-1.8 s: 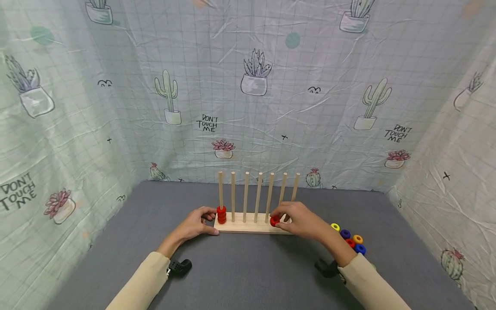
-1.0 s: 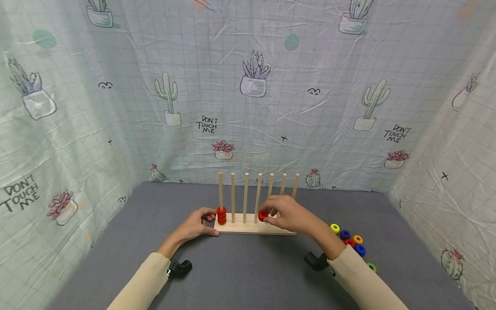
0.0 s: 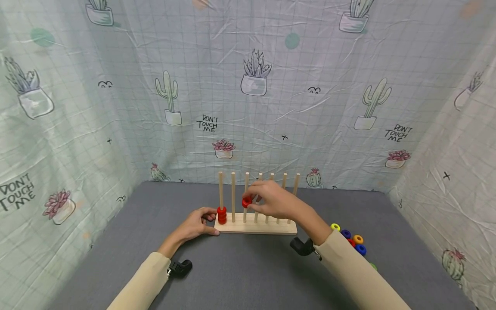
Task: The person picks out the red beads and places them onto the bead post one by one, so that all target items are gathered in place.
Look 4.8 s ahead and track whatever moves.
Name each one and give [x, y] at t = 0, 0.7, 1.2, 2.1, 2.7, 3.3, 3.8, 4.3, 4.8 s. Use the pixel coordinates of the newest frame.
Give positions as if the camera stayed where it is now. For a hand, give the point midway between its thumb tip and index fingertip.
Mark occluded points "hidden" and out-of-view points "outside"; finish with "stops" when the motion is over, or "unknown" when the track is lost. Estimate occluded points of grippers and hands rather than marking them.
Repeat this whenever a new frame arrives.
red ring bead: [246, 201] [238, 189] [233, 180] [222, 168] stops
right hand: [244, 205] [235, 192] [230, 182] [218, 170] [217, 171] [216, 173] stops

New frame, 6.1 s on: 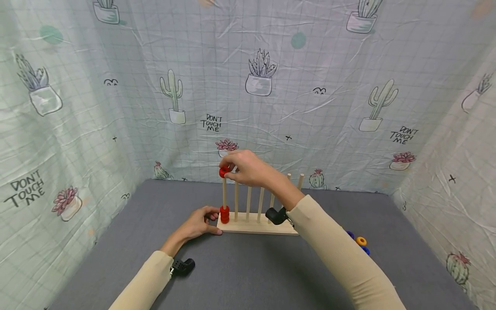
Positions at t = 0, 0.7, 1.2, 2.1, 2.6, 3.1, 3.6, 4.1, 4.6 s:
red ring bead: [224, 171] [224, 205] stops
right hand: [220, 175] [220, 173] [226, 175] [244, 202] [253, 214] [263, 220] [275, 225] [289, 229] [302, 228]

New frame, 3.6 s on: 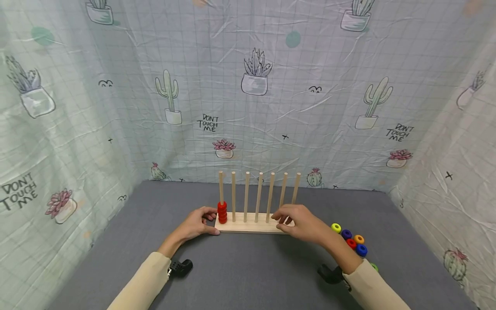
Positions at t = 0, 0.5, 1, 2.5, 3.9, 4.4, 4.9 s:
red ring bead: [351, 244] [351, 244] [351, 244] [351, 244] [350, 240] [345, 235] [337, 231]
right hand: [272, 225] [287, 228] [299, 227] [346, 242] [348, 244] [342, 240] [334, 235]

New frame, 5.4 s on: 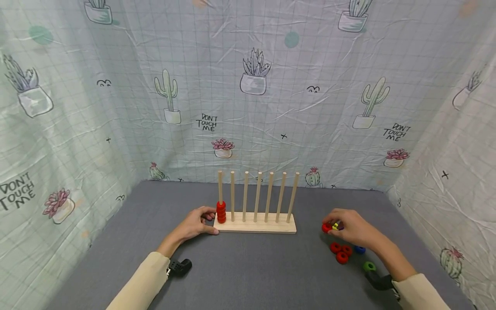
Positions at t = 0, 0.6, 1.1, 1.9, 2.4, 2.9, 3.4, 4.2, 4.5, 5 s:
red ring bead: [326, 227] [317, 222] [308, 219] [297, 216] [292, 216] [285, 215] [276, 212] [265, 210] [260, 207] [252, 203]
right hand: [325, 231] [315, 225] [306, 222] [295, 220] [289, 219] [282, 218] [272, 217] [262, 214] [258, 211] [249, 207]

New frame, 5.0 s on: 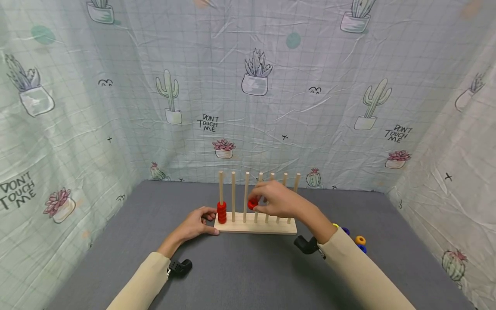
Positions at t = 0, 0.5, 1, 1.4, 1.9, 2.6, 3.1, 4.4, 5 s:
red ring bead: [253, 203] [245, 199] [239, 195] [235, 191] [229, 184] [223, 174] [221, 169] stops
right hand: [250, 208] [242, 204] [236, 199] [231, 196] [225, 188] [219, 178] [218, 172] stops

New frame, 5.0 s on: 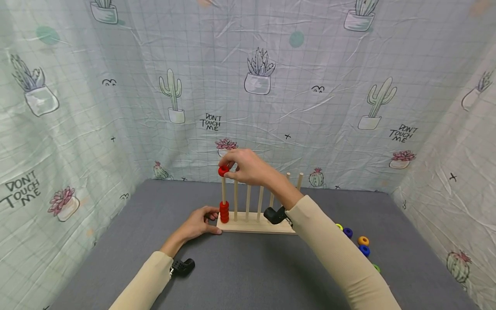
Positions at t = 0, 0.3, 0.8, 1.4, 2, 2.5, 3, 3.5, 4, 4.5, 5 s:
red ring bead: [223, 171] [223, 171] [224, 200] stops
right hand: [220, 173] [220, 172] [222, 172] [225, 173] [237, 182] [243, 196] [250, 207] [258, 217] [268, 224] [278, 228] [286, 230]

